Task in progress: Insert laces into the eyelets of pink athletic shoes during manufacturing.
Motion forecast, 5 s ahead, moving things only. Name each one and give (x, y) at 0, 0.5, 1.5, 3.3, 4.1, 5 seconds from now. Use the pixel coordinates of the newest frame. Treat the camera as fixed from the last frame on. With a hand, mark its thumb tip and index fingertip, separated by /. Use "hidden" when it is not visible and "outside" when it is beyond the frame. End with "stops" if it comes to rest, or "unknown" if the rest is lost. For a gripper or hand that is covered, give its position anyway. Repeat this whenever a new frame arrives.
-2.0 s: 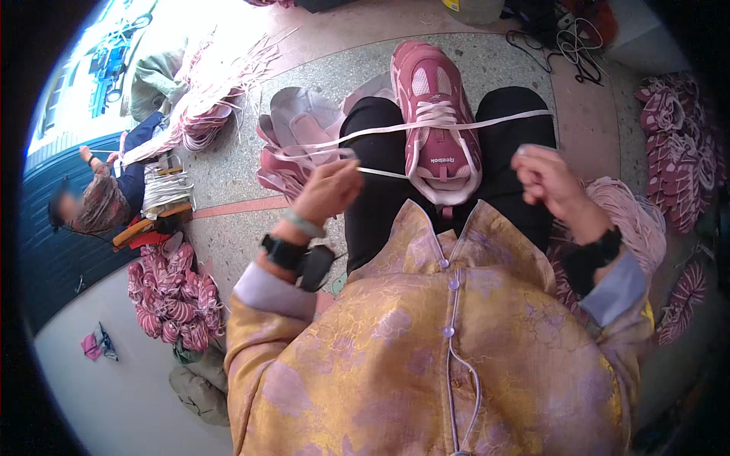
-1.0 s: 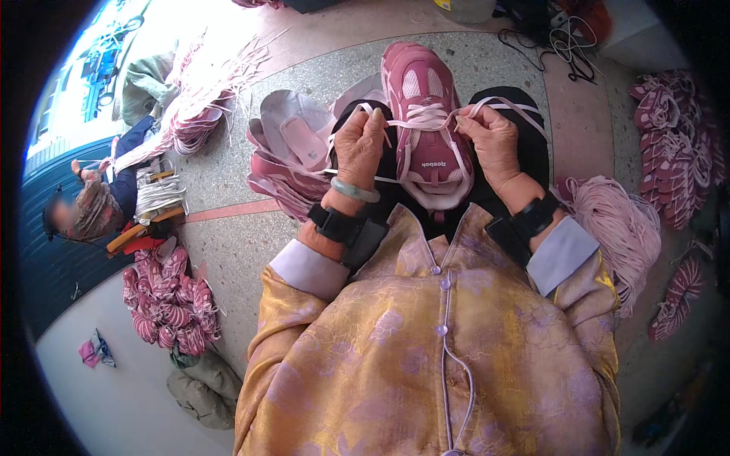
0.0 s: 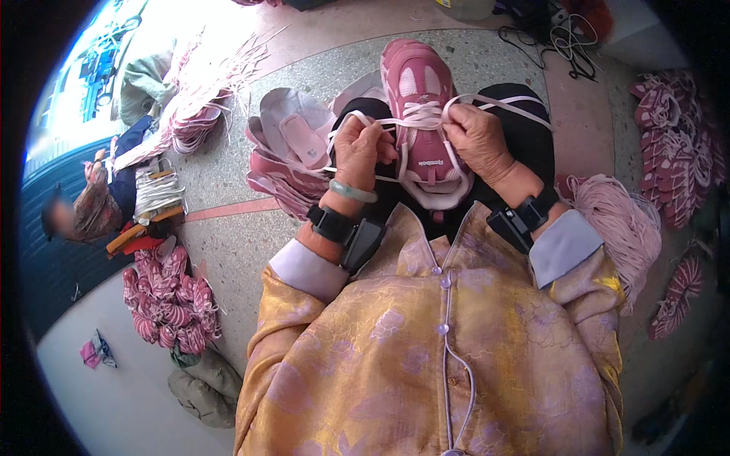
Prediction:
left hand: (381, 124)/(383, 127) (394, 122)/(393, 127) (420, 125)/(394, 117) (415, 151)/(411, 152) (418, 150)/(416, 144) (414, 122)/(416, 106)
right hand: (448, 121)/(454, 116) (436, 148)/(428, 131) (444, 141)/(436, 113) (446, 160)/(456, 142) (446, 152)/(449, 136) (508, 143)/(512, 143)

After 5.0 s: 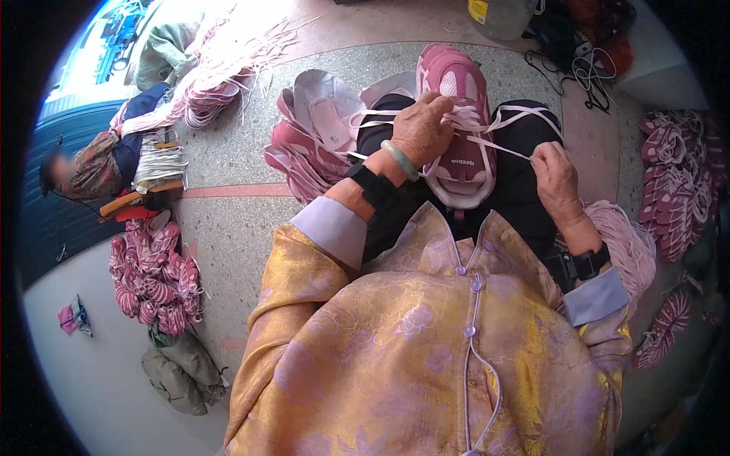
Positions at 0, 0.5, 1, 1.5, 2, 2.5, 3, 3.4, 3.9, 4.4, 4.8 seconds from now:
left hand: (448, 121)/(452, 107) (386, 81)/(388, 71) (401, 108)/(400, 103) (427, 137)/(419, 130) (446, 145)/(452, 128) (449, 136)/(451, 127) (445, 144)/(450, 134) (444, 155)/(444, 145) (454, 127)/(448, 118) (437, 130)/(436, 123) (472, 137)/(474, 129)
right hand: (532, 155)/(536, 155) (477, 141)/(485, 141) (635, 227)/(634, 223) (589, 204)/(594, 195) (476, 166)/(487, 137) (480, 167)/(491, 135) (487, 165)/(497, 143) (486, 146)/(487, 143) (496, 140)/(501, 147) (484, 165)/(502, 143) (482, 155)/(487, 125)

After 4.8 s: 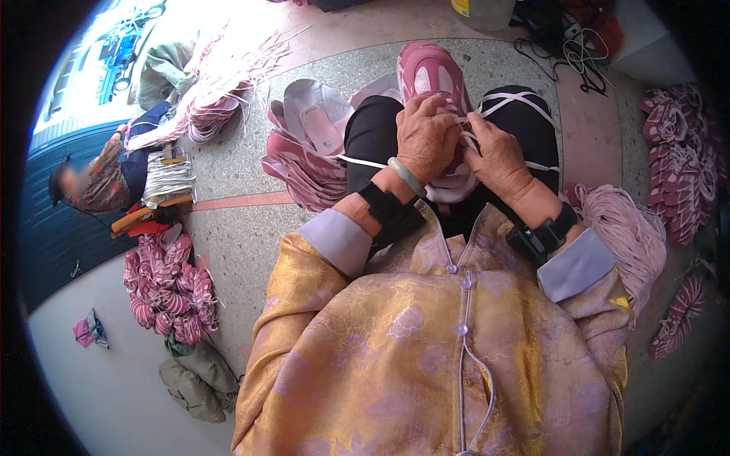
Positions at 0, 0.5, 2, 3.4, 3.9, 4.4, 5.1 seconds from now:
pale pink flat shoelace: (455, 116) (460, 119) (445, 118) (433, 118) (438, 117) (443, 116) (443, 112)
left hand: (456, 130)/(457, 122) (457, 128)/(458, 116) (426, 146)/(415, 145) (392, 125)/(401, 119) (403, 125)/(414, 114) (434, 137)/(434, 129) (432, 142)/(436, 130)
right hand: (468, 148)/(471, 117) (475, 134)/(467, 117) (477, 126)/(478, 122) (436, 103)/(438, 122) unknown

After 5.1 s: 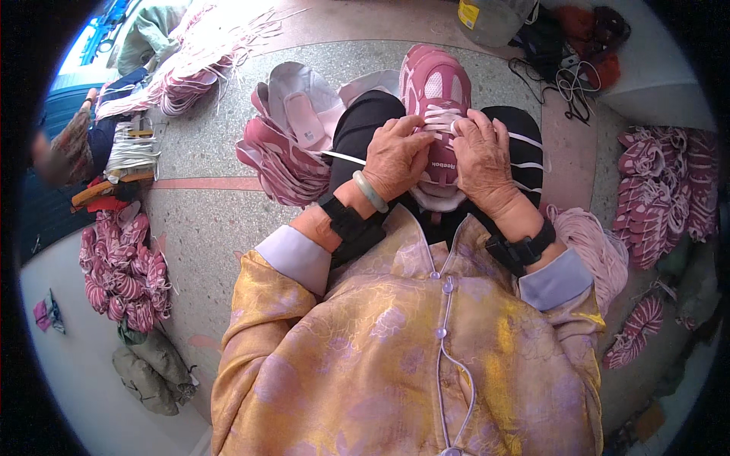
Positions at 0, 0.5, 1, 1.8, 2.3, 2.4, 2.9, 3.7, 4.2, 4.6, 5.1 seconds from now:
left hand: (425, 148)/(431, 137) (424, 148)/(434, 136) (430, 146)/(431, 134) (370, 118)/(369, 112) (363, 136)/(367, 118) (402, 143)/(410, 129) (253, 129)/(258, 124) (153, 179)/(158, 182) (361, 171)/(358, 180) (414, 112)/(411, 123) (441, 170)/(442, 162)
right hand: (460, 151)/(458, 138) (457, 146)/(456, 135) (455, 145)/(455, 133) (482, 136)/(483, 132) (510, 111)/(512, 107) (509, 111)/(509, 106) (501, 173)/(506, 159) (674, 199)/(675, 188) (492, 184)/(491, 192) (473, 128)/(467, 136) (475, 135)/(472, 147)

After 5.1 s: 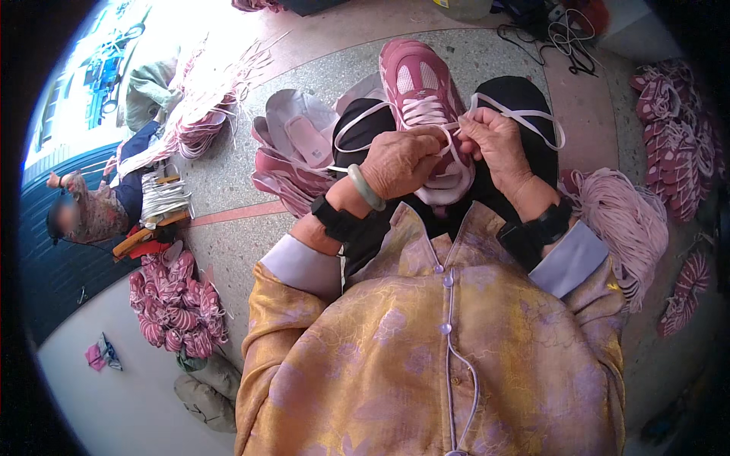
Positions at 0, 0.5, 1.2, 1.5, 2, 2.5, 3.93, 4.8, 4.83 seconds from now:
left hand: (436, 162)/(436, 154) (423, 153)/(423, 152) (344, 133)/(349, 132) (398, 125)/(401, 127) (408, 131)/(408, 135) (425, 147)/(407, 128) (395, 114)/(389, 101) (412, 138)/(413, 131) (413, 137)/(414, 130)
right hand: (462, 118)/(463, 131) (458, 121)/(456, 124) (442, 137)/(451, 133) (435, 148)/(424, 133) (438, 144)/(427, 124) (438, 140)/(427, 125) (511, 153)/(507, 132) (568, 190)/(567, 185) (560, 188)/(560, 180)

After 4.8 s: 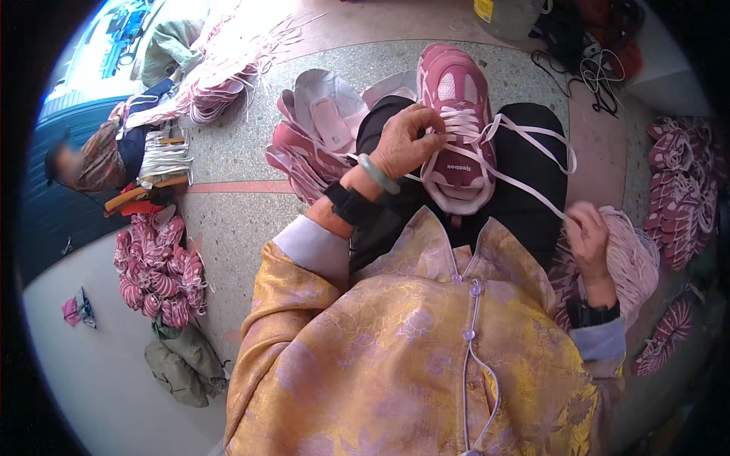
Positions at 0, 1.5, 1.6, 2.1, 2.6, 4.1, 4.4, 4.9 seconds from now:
pale pink flat shoelace: (460, 129) (455, 130) (453, 130) (456, 132) (454, 147) (458, 130) stops
left hand: (443, 143)/(444, 136) (290, 179)/(289, 178) (259, 196)/(259, 196) (223, 222)/(226, 222) (159, 206)/(163, 181) (416, 108)/(421, 125) (401, 127)/(406, 141) (402, 142)/(404, 145)
right hand: (570, 218)/(572, 211) (479, 169)/(495, 144) (483, 161)/(497, 140) (495, 176)/(500, 158) (621, 208)/(620, 199) (493, 144)/(490, 149) (492, 147)/(492, 150) (491, 150)/(498, 151)

